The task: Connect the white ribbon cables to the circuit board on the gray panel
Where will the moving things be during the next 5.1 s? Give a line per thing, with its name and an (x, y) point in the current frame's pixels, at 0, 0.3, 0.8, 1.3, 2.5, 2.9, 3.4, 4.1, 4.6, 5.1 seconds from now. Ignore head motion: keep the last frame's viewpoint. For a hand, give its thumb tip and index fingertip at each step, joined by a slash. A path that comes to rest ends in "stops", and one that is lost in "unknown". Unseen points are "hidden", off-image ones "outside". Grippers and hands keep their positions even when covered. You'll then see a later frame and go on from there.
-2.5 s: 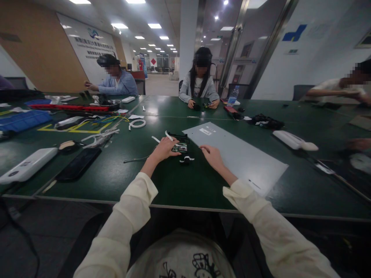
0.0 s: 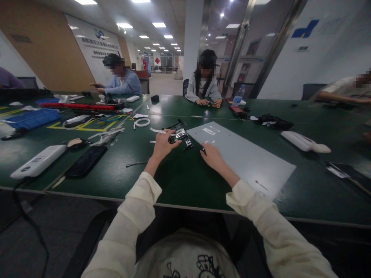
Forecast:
gray metal panel: (243, 157) (243, 157) (222, 160) (195, 163) stops
circuit board in black bracket: (180, 135) (182, 138) (188, 142) (197, 154) (195, 156) (190, 161) (189, 161) (183, 156) (187, 158) (190, 160)
white ribbon cable: hidden hidden hidden hidden hidden (174, 138) (183, 138) (164, 135) (172, 136) (176, 137)
left hand: (179, 141)/(175, 132) (181, 145)/(178, 134) (188, 147)/(186, 135) (197, 159)/(196, 148) (183, 157)/(185, 151) (183, 152)/(181, 151) (185, 152)/(186, 150) (169, 141)/(170, 142) (179, 146)/(177, 148) (183, 148)/(181, 148)
right hand: (201, 151)/(200, 145) (198, 154)/(198, 147) (187, 176)/(181, 164) (182, 199)/(171, 186) (207, 147)/(204, 144) (199, 154)/(197, 152) (203, 152)/(200, 148) (192, 163)/(187, 147) (195, 161)/(191, 150) (194, 174)/(189, 150)

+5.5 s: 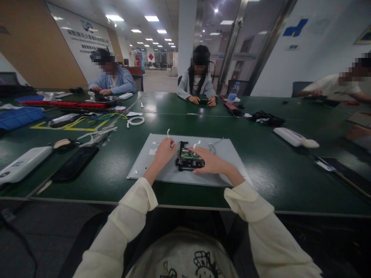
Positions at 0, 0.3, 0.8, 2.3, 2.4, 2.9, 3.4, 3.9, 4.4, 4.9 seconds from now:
white ribbon cable: (169, 134) (170, 134) (181, 139) (186, 144) (186, 144) (186, 149) (186, 162) stops
left hand: (175, 144)/(175, 145) (176, 145)/(177, 144) (183, 152)/(185, 147) (187, 144)/(192, 137) (185, 142)/(189, 135) (183, 142)/(183, 142) (185, 150)/(187, 150) (183, 152)/(185, 152) (182, 153)/(184, 155) (181, 154)/(182, 155)
right hand: (195, 172)/(189, 148) (196, 172)/(189, 149) (195, 173)/(189, 149) (192, 152)/(192, 152) (192, 152)/(193, 151) (195, 154)/(194, 154) (195, 156)/(188, 154) (190, 173)/(183, 152) stops

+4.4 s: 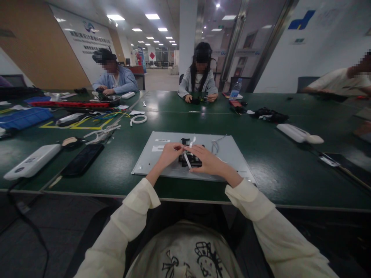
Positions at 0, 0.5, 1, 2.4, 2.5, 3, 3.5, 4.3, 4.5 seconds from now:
white ribbon cable: hidden hidden hidden (219, 159) (219, 159) (219, 159) (219, 159) (205, 157) (204, 159)
left hand: (184, 149)/(186, 151) (183, 150)/(185, 151) (181, 150)/(182, 151) (178, 151)/(177, 146) (178, 151)/(179, 147) (178, 151)/(179, 151) (177, 150)/(178, 150) (203, 159)/(199, 165) (202, 159)/(199, 165)
right hand: (191, 171)/(185, 148) (191, 170)/(185, 147) (190, 170)/(185, 147) (192, 168)/(183, 153) (193, 169)/(184, 155) (197, 180)/(186, 164) (201, 182)/(193, 172) (206, 161)/(204, 155) (205, 163)/(204, 163)

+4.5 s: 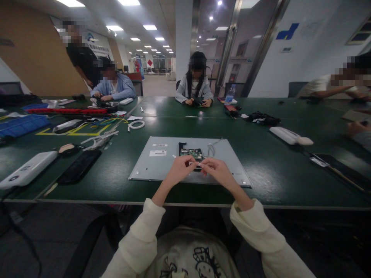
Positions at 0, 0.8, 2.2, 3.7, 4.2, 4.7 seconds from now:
left hand: (198, 163)/(195, 168) (200, 167)/(201, 169) (199, 169)/(197, 172) (188, 166)/(189, 167) (185, 133)/(184, 140) (182, 141)/(180, 143)
right hand: (201, 166)/(200, 167) (207, 161)/(208, 166) (207, 163)/(205, 164) (215, 161)/(214, 158) (208, 143)/(206, 142) (188, 144)/(187, 142)

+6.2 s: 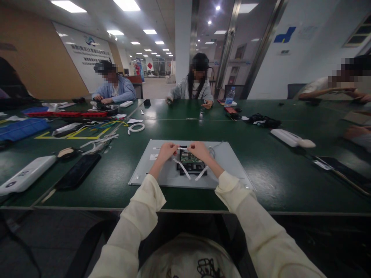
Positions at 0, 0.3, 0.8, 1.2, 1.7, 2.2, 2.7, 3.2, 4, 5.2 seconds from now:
gray metal panel: (190, 164) (190, 164) (190, 164) (190, 164) (190, 164) (190, 164) (189, 165) (198, 161) (241, 156) (269, 158)
left hand: (179, 146)/(177, 152) (178, 148)/(177, 151) (177, 150)/(176, 151) (178, 150)/(176, 151) (175, 150)/(172, 150) (168, 148)/(167, 148) (166, 145)/(165, 146) (166, 146)/(166, 147) (170, 148)/(169, 150) (172, 151)/(172, 153)
right hand: (188, 149)/(189, 152) (189, 149)/(189, 152) (187, 151)/(189, 154) (186, 151)/(190, 153) (191, 151)/(193, 152) (184, 148)/(185, 149) (167, 189)/(163, 181) (172, 171)/(169, 165) (204, 144)/(204, 139) (231, 144)/(226, 140)

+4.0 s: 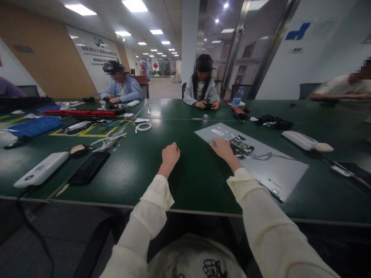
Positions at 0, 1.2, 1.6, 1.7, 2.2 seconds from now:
gray metal panel: (250, 158) (280, 161) stops
right hand: (211, 144)/(212, 140) (239, 146)/(234, 141) (242, 143)/(241, 139) (243, 143)/(243, 138) (246, 142)/(248, 140)

